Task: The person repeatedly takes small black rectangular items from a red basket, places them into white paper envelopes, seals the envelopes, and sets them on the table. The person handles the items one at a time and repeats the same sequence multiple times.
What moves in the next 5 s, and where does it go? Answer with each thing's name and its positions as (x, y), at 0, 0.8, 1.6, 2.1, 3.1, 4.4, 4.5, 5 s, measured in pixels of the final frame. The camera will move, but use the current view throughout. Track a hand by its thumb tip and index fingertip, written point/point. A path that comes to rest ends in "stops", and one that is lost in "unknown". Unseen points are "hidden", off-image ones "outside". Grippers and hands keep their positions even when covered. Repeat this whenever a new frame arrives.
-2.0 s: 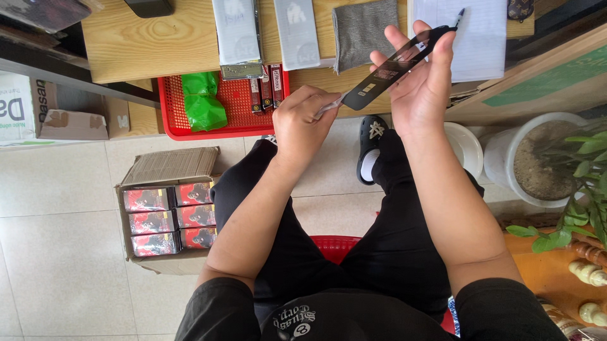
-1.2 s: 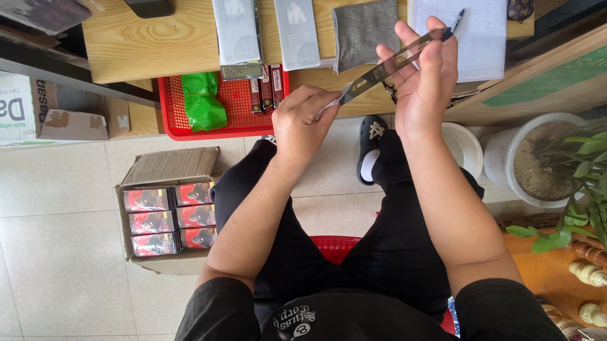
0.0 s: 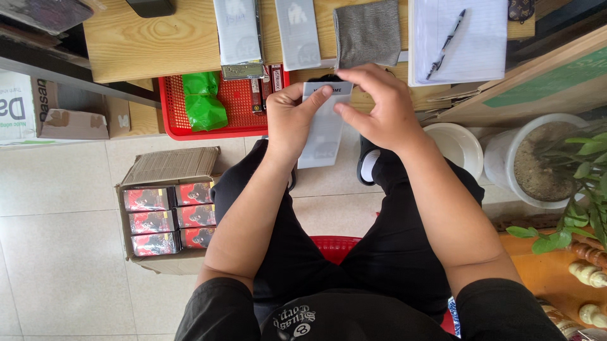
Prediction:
white paper sleeve: (322, 125) (333, 121) (298, 122) (319, 101) (354, 105) (235, 6) (236, 24) (236, 24)
left hand: (330, 93)/(331, 92) (354, 110)/(347, 103) (250, 54)/(273, 61) (309, 79)/(304, 97) (355, 116)/(346, 104) (255, 30)/(240, 18) (278, 41)/(279, 44) (304, 57)/(308, 84)
right hand: (338, 107)/(338, 77) (348, 100)/(347, 81) (308, 161)/(313, 164) (314, 142)/(311, 149) (371, 55)/(392, 85) (389, 75)/(386, 91) (391, 83)/(387, 92) (395, 91)/(393, 106)

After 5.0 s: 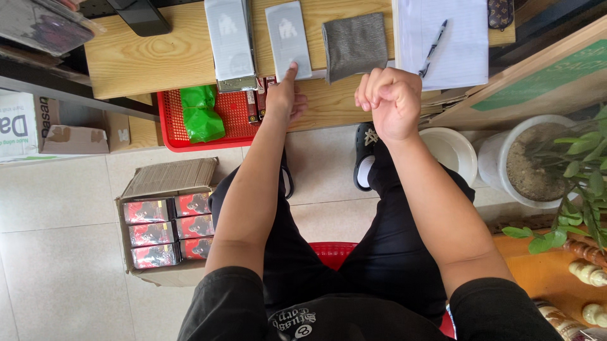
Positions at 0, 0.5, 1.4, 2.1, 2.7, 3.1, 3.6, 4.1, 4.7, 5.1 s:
white paper sleeve: (288, 41) (287, 51) (298, 55) (295, 91) (294, 103) (299, 106) (290, 108) (345, 157) (357, 168) (362, 168)
black glass screen protector: hidden hidden hidden hidden hidden (297, 52) (281, 43) (360, 94) (386, 96) (425, 67)
left hand: (295, 68)/(301, 94) (293, 78)/(290, 93) (303, 103)/(303, 104) (279, 91)/(310, 80) (259, 97)/(333, 96) (281, 93)/(338, 104) (261, 94)/(322, 99) (320, 125)/(377, 131) (338, 142)/(393, 157) (348, 140)/(398, 152)
right hand: (381, 98)/(379, 111) (378, 99)/(378, 112) (359, 93)/(361, 95) (321, 117)/(316, 133) (302, 139)/(303, 143) (309, 128)/(311, 136) (335, 107)/(326, 112) (393, 99)/(353, 66) (440, 67)/(396, 40) (490, 31)/(437, 13)

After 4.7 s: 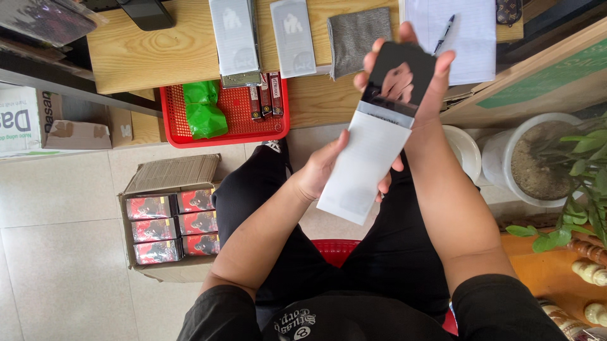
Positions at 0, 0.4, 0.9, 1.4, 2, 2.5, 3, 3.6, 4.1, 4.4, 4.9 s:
white paper sleeve: (365, 163) (369, 163) (348, 152) (334, 143) (323, 136) (300, 123) (276, 111) (319, 131) (298, 116) (293, 115) (317, 133)
black glass screen protector: (394, 90) (434, 61) (357, 119) (337, 125) (326, 119) (308, 110) (279, 98) (329, 126) (303, 106) (297, 102) (330, 125)
left hand: (345, 136)/(401, 153) (355, 135)/(405, 147) (326, 115)/(379, 117) (312, 111)/(363, 106) (301, 106)/(345, 99) (281, 97)/(310, 81) (246, 86)/(291, 74) (310, 107)/(345, 121) (276, 90)/(311, 89) (266, 86)/(311, 78) (310, 102)/(348, 122)
right hand: (450, 61)/(405, 32) (502, 24)/(448, 5) (389, 62)/(359, 64) (372, 61)/(376, 78) (354, 122)/(340, 69) (320, 165)/(294, 118) (301, 200)/(270, 169) (350, 134)/(324, 91) (311, 184)/(289, 139) (303, 188)/(272, 155) (342, 142)/(317, 97)

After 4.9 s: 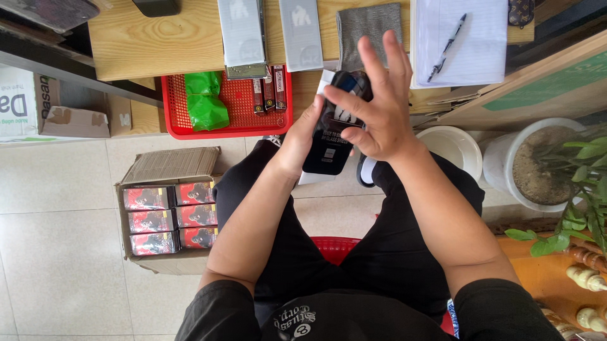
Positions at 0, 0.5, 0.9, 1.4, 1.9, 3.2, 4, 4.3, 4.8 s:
white paper sleeve: (324, 131) (326, 131) (321, 127) (321, 123) (305, 113) (289, 105) (288, 104) (281, 106) (322, 124)
black glass screen protector: (338, 123) (339, 126) (331, 117) (328, 115) (307, 98) (285, 85) (284, 86) (292, 89) (338, 123)
left hand: (319, 99)/(355, 121) (329, 105)/(359, 119) (309, 102)/(353, 105) (305, 91)/(345, 101) (287, 82)/(320, 81) (246, 73)/(259, 43) (244, 73)/(252, 40) (266, 75)/(267, 38) (343, 136)/(339, 70)
right hand: (350, 141)/(326, 94) (347, 139)/(335, 81) (360, 120)/(355, 64) (369, 120)/(353, 59) (342, 151)/(323, 99) (320, 184)/(293, 144) (323, 186)/(297, 141) (324, 189)/(295, 149) (357, 147)/(331, 105)

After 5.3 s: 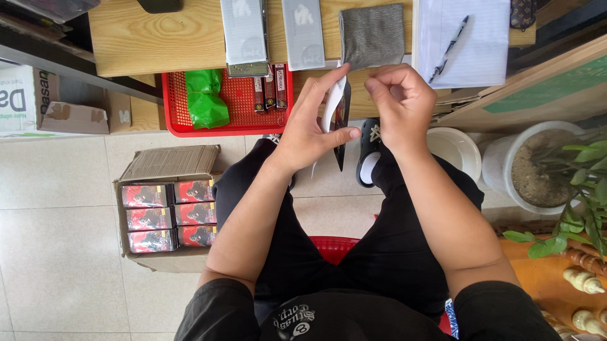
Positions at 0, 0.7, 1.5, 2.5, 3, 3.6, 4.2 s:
white paper sleeve: (327, 116) (329, 112) (302, 109) (308, 111) (308, 111) (300, 106) (303, 106)
black glass screen protector: (341, 121) (343, 114) (392, 111) (382, 99) (380, 102) (388, 98) (392, 98)
left hand: (363, 138)/(346, 72) (366, 132)/(330, 65) (311, 108)/(304, 59) (314, 101)/(314, 65) (315, 98)/(314, 67) (307, 93)/(304, 71) (311, 95)/(310, 77)
right hand: (371, 84)/(377, 89) (352, 104)/(341, 70) (436, 87)/(372, 59) (421, 76)/(373, 59) (418, 93)/(375, 55) (427, 89)/(382, 52) (435, 78)/(390, 44)

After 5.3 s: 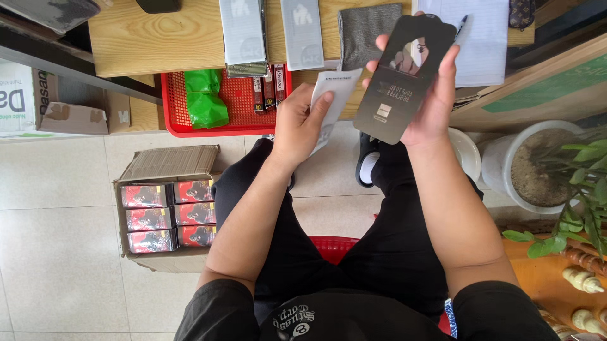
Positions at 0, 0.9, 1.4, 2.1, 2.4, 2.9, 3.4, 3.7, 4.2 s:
white paper sleeve: (329, 108) (324, 105) (322, 105) (325, 107) (325, 107) (325, 106) (326, 108) (327, 107) (325, 130)
black glass screen protector: (404, 79) (397, 67) (389, 68) (388, 68) (386, 70) (389, 68) (380, 73) (369, 79) (342, 83)
left hand: (330, 97)/(325, 116) (335, 105)/(336, 104) (330, 105)/(332, 103) (334, 106)/(337, 99) (335, 106)/(336, 99) (337, 106)/(335, 97) (338, 107)/(338, 99) (340, 108)/(340, 99) (338, 103)/(340, 100)
right hand: (455, 53)/(417, 27) (451, 46)/(432, 32) (443, 44)/(427, 44) (425, 53)/(427, 41) (425, 55)/(433, 39) (437, 48)/(427, 43) (411, 58)/(430, 41) (396, 76)/(419, 36) (351, 98)/(360, 55)

